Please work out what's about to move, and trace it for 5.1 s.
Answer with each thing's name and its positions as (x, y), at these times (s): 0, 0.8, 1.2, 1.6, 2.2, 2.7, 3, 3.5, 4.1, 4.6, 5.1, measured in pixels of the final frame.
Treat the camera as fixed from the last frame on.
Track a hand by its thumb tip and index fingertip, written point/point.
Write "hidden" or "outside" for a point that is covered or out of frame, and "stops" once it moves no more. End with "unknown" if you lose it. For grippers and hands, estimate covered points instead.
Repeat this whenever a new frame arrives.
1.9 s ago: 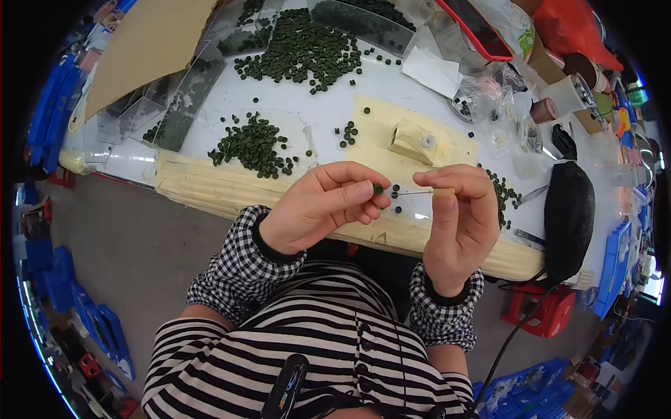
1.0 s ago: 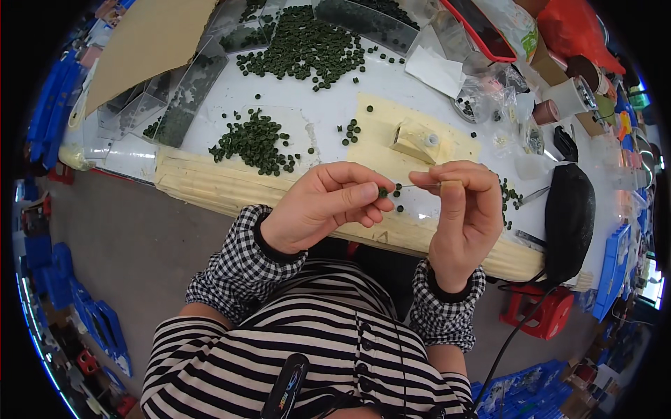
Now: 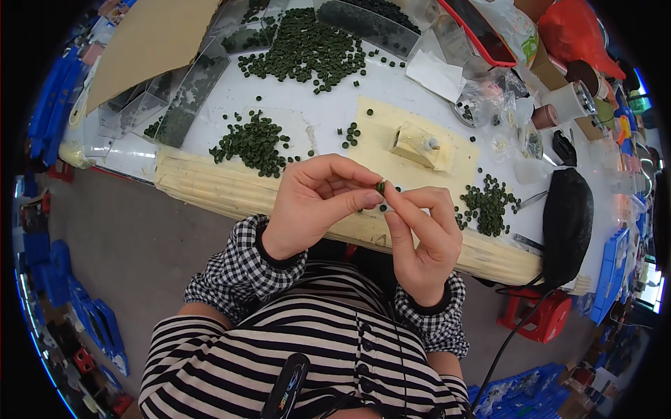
needle tool with tan handle: (437, 147) (437, 147) (437, 147) (437, 147) (437, 147) (437, 147) (437, 147) (437, 147) (465, 170) (424, 196) (416, 194)
small dark green bead: (381, 188) (385, 193) (385, 197) (384, 198) (383, 198) (383, 187) (355, 149) stops
small dark green bead: hidden hidden hidden hidden hidden hidden hidden hidden (369, 176) (380, 191) (382, 192)
left hand: (369, 198)/(375, 178) (371, 205)/(382, 184) (371, 205)/(382, 187) (371, 205)/(381, 189) (371, 205)/(380, 189) (371, 194)/(379, 179) (347, 150)/(356, 137) (365, 172)/(374, 162) (351, 174)/(374, 165) (361, 189)/(390, 177) (362, 190)/(389, 177)
right hand: (383, 214)/(388, 185) (386, 221)/(389, 192) (388, 223)/(390, 196) (385, 225)/(387, 198) (384, 227)/(385, 200) (392, 213)/(392, 186) (424, 197)/(425, 176) (445, 158)/(455, 143) (473, 173)/(483, 166) (441, 194)/(441, 184) (431, 193)/(431, 186)

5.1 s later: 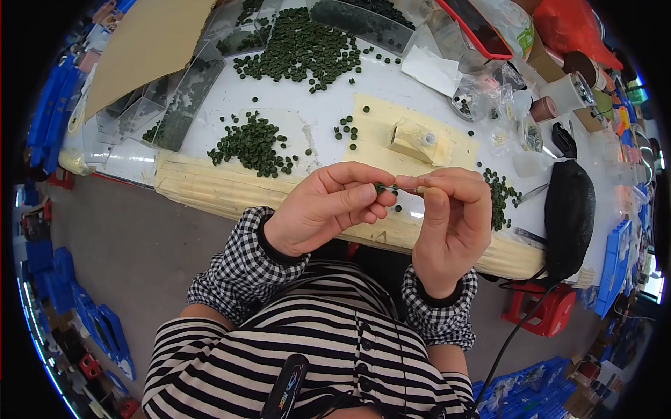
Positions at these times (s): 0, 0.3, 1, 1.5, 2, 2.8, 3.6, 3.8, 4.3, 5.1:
needle tool with tan handle: (413, 190) (419, 188) (435, 143) stops
small dark green bead: (380, 189) (379, 186) (374, 180) (381, 186) (380, 188) (381, 193) (381, 192) (380, 192) (369, 168) (353, 137)
small dark green bead: (358, 206) (358, 206) (358, 206) (358, 206) (358, 206) (358, 206) (358, 206) (358, 206) (358, 206) (360, 171)
left hand: (359, 188)/(387, 173) (360, 185)/(387, 171) (364, 190)/(368, 168) (370, 197)/(380, 177) (369, 198)/(380, 181) (372, 202)/(380, 189) (370, 202)/(380, 187) (370, 200)/(378, 187) (347, 159)/(352, 145) (346, 175)/(362, 158)
right hand: (429, 189)/(428, 181) (434, 186)/(436, 180) (442, 147)/(451, 135) (385, 210)/(388, 183) (381, 211)/(383, 184) (382, 217)/(385, 190) (384, 217)/(386, 188) (383, 217)/(384, 189) (426, 193)/(430, 172) (443, 148)/(448, 138)

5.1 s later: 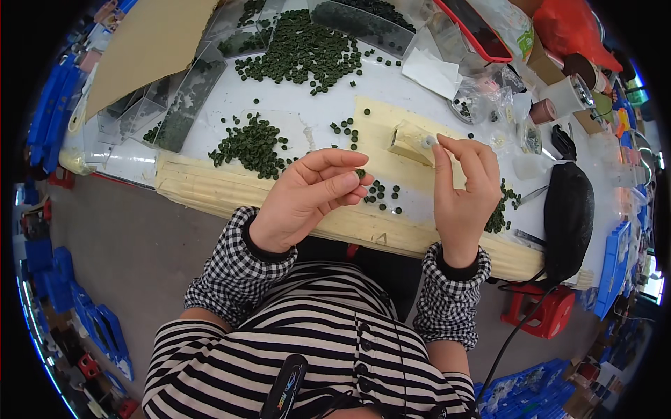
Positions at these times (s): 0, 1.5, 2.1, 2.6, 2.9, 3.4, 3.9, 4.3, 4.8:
needle tool with tan handle: (436, 145) (413, 198) (434, 145) stops
small dark green bead: (361, 174) (374, 201) (367, 185) (374, 192) (376, 196) (375, 203) stops
left hand: (347, 177)/(363, 161) (359, 188)/(381, 199) (360, 195)/(367, 173) (364, 205)/(367, 181) (364, 207)/(370, 187) (362, 211)/(374, 196) stops
right hand: (443, 151)/(448, 141) (424, 191)/(423, 182) (437, 150)/(447, 132) (379, 220)/(381, 191) (381, 222)/(381, 195) (379, 224)/(378, 199) (380, 228)/(380, 201) stops

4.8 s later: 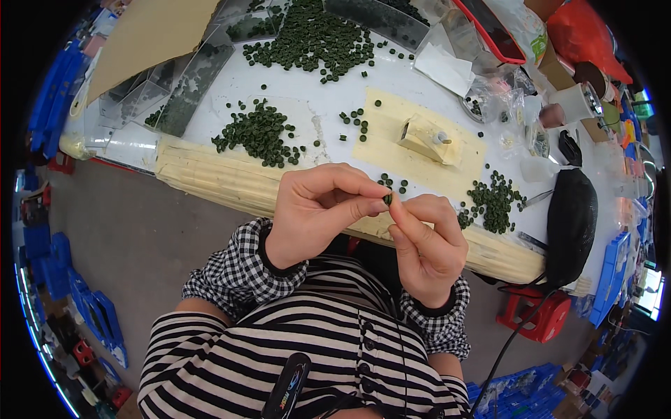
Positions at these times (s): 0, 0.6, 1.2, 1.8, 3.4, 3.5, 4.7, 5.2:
needle tool with tan handle: (447, 140) (447, 140) (447, 140) (447, 140) (420, 194) (421, 193) (449, 140) (449, 140)
small dark green bead: (387, 199) (388, 193) (347, 121) (344, 115) stops
small dark green bead: hidden hidden (374, 192) (374, 192) (389, 195) (388, 194) (389, 183) (387, 185)
right hand: (385, 224)/(390, 198) (394, 216)/(396, 191) (429, 207)/(435, 184) (441, 201)/(448, 178) (429, 188)/(429, 181) (434, 187)/(433, 180) (389, 207)/(394, 181) (387, 210)/(394, 182)

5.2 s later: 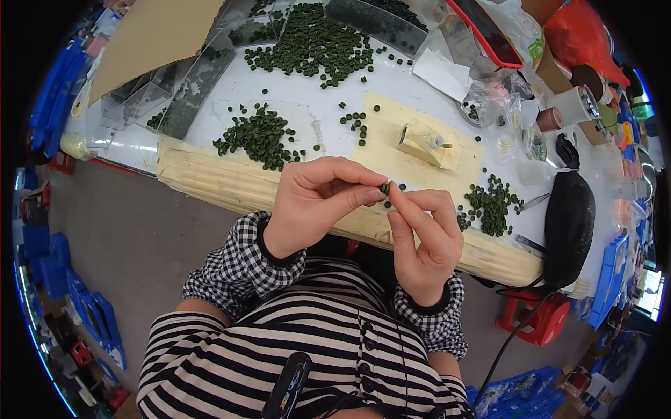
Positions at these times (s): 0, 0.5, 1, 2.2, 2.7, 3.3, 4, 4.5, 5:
needle tool with tan handle: (446, 146) (446, 146) (446, 146) (446, 146) (446, 146) (466, 166) (429, 199) (424, 195) (432, 196)
small dark green bead: (385, 189) (387, 190) (387, 193) (363, 145) stops
small dark green bead: (379, 196) (379, 196) (379, 196) (379, 196) (379, 196) (377, 179) (392, 190) stops
left hand: (370, 196)/(382, 179) (371, 196)/(385, 184) (371, 200)/(385, 187) (356, 150)/(364, 140) (373, 189)/(373, 182) (363, 178)/(377, 167) (370, 183)/(394, 179) stops
right hand: (386, 214)/(392, 185) (385, 215)/(390, 188) (387, 221)/(391, 193) (430, 200)/(435, 178) (465, 172)/(468, 159) (471, 171)/(479, 165) (442, 200)/(445, 191) (434, 195)/(436, 188) (448, 194)/(450, 190)

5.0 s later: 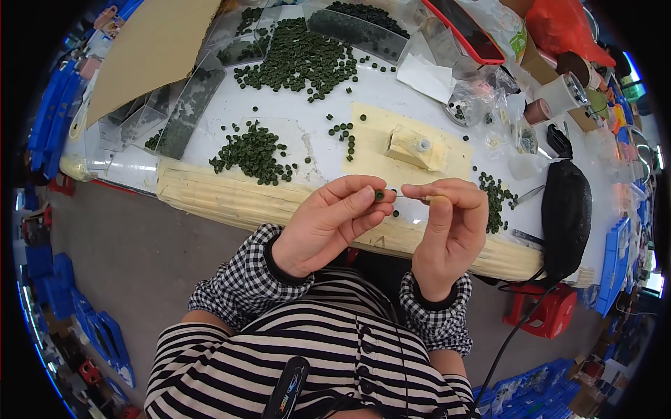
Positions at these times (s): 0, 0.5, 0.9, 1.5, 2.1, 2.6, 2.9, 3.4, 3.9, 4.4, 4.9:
needle tool with tan handle: (418, 199) (433, 147) stops
small dark green bead: (379, 195) (370, 191) (373, 189) (376, 198) (378, 202) (378, 206) (376, 203) (346, 148) hidden hidden hidden
left hand: (362, 189)/(381, 181) (352, 187)/(364, 173) (357, 191)/(363, 172) (365, 209)/(372, 192) (367, 212)/(377, 196) (369, 215)/(377, 199) (367, 212)/(377, 196) (338, 155)/(343, 143) (340, 166)/(356, 149) (340, 124)/(348, 116) (338, 141)/(335, 108)
right hand: (435, 195)/(437, 191) (439, 149)/(448, 140) (381, 215)/(383, 191) (380, 224)/(381, 197) (381, 229)/(382, 204) (382, 227)/(381, 206) (382, 226)/(381, 203) (438, 216)/(441, 195) (472, 240)/(476, 223) (480, 248)/(481, 232) (482, 243)/(482, 227)

